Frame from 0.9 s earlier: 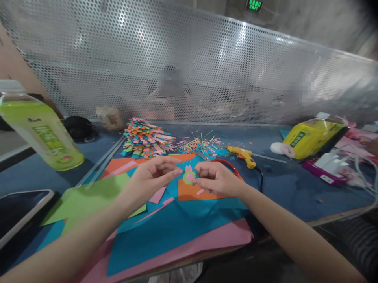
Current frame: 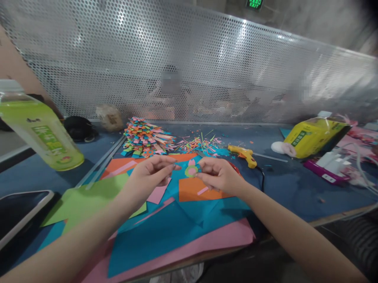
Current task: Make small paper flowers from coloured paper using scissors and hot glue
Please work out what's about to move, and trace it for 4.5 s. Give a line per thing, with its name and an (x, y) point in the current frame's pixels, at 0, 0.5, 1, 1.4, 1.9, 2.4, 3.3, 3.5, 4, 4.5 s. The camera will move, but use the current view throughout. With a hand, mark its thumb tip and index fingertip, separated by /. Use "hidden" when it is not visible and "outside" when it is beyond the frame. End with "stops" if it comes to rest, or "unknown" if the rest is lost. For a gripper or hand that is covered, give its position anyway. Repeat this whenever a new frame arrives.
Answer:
small layered paper flower: (192, 170) (193, 179) (192, 181) (191, 182) (189, 185) (187, 187) (187, 187) (186, 187) (186, 185) (189, 173)
left hand: (177, 167)/(176, 164) (183, 172)/(174, 194) (187, 181)/(173, 196) (186, 183)/(168, 195) (183, 185)/(180, 186) (184, 189)/(180, 188) (184, 188)/(181, 190) (183, 186)/(179, 189) (182, 185)/(178, 189) (177, 166)/(174, 161)
right hand: (195, 175)/(197, 174) (207, 181)/(196, 176) (208, 181)/(198, 179) (206, 181)/(197, 179) (201, 184)/(196, 179) (199, 186)/(195, 182) (198, 188)/(194, 184) (197, 187)/(194, 184) (198, 184)/(194, 181) (193, 179)/(197, 178)

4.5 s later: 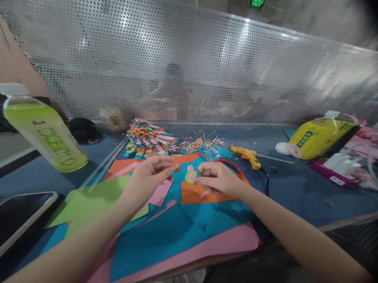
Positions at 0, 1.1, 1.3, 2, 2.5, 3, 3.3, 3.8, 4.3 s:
left hand: (179, 168)/(176, 162) (179, 168)/(177, 162) (176, 163)/(172, 158) (184, 173)/(180, 166) (184, 174)/(181, 166) (178, 166)/(174, 160) (180, 169)/(176, 159) (162, 157)/(157, 146) (188, 181)/(192, 180)
right hand: (196, 181)/(200, 180) (194, 180)/(201, 181) (194, 175)/(201, 176) (192, 183)/(199, 184) (193, 183)/(200, 184) (195, 176)/(202, 178) (203, 174)/(203, 175) (209, 175)/(205, 176) (202, 180)/(201, 180)

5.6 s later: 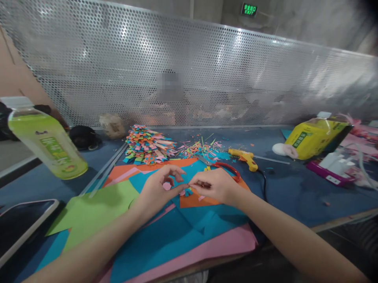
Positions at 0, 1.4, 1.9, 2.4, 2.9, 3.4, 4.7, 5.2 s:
left hand: (187, 184)/(182, 175) (185, 180)/(184, 170) (187, 182)/(187, 174) (186, 180)/(185, 171) (188, 185)/(188, 174) (190, 189)/(183, 174) (185, 200)/(195, 182) (181, 178)/(185, 171)
right hand: (194, 188)/(191, 190) (195, 181)/(188, 181) (194, 185)/(193, 189) (196, 179)/(188, 179) (192, 190)/(186, 188) (191, 188)/(188, 194) outside (215, 231)/(217, 234)

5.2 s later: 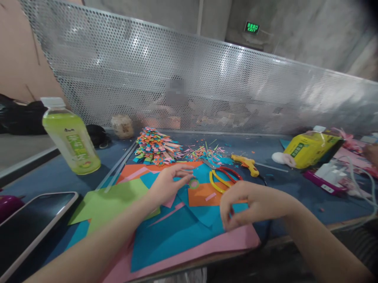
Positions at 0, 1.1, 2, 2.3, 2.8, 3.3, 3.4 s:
small layered paper flower: (194, 183) (197, 174) (194, 179) (195, 180) (202, 172) (203, 183) (202, 184)
left hand: (193, 177)/(195, 171) (193, 176)/(190, 165) (189, 168)/(192, 173) (198, 186)/(196, 174) (181, 170)/(180, 164) (166, 165)/(169, 159) (166, 166)/(169, 162)
right hand: (228, 221)/(229, 225) (197, 175)/(205, 180) (205, 186)/(197, 177) (204, 185)/(198, 177) (205, 173)/(208, 182) (209, 178)/(201, 179) (208, 175)/(202, 176)

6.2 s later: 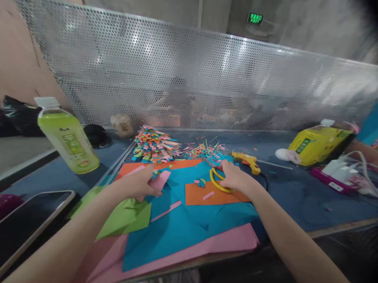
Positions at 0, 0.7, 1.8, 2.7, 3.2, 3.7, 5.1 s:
red and yellow scissors: (217, 175) (225, 163) (230, 160) (206, 174) (204, 174) (202, 181) (203, 181)
small pink paper sheet: (159, 182) (161, 163) (166, 156) (160, 144) (166, 145) (179, 150) (184, 152)
left hand: (161, 191)/(158, 175) (163, 165)/(159, 151) (170, 163)/(170, 159) (167, 153)/(166, 154) (166, 156)/(163, 146) (172, 164)/(152, 130) (176, 167)/(160, 133)
right hand: (223, 182)/(222, 171) (227, 167)/(232, 157) (225, 160)/(238, 152) (202, 183)/(206, 174) (201, 187)/(206, 178) (200, 196)/(205, 184) (200, 199)/(208, 186)

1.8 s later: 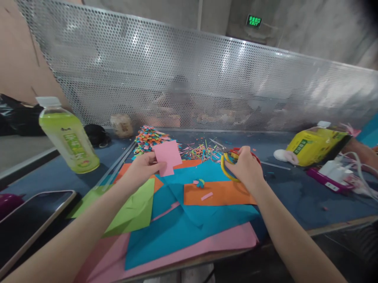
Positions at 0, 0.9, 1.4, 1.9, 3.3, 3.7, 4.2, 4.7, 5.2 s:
red and yellow scissors: (230, 160) (210, 175) (208, 175) (205, 181) (205, 182) (204, 181) (204, 182) (209, 170) (199, 178)
small pink paper sheet: (167, 156) (162, 145) (168, 146) (181, 151) (185, 152) (179, 157) (177, 162) (175, 185) hidden
short cut pink paper strip: hidden hidden hidden hidden hidden hidden hidden (185, 172) (192, 186)
left hand: (171, 164)/(170, 160) (168, 154)/(167, 155) (168, 157)/(164, 146) (173, 164)/(154, 131) (178, 167)/(162, 133) (177, 167)/(161, 134) (180, 169)/(162, 134) (184, 171)/(173, 141) (199, 181)/(181, 148)
right hand: (225, 160)/(237, 153) (203, 183)/(206, 175) (202, 187)/(206, 178) (200, 196)/(206, 184) (201, 198)/(208, 186) (200, 196)/(210, 185) (201, 191)/(208, 185) (202, 176)/(211, 171) (195, 186)/(204, 176)

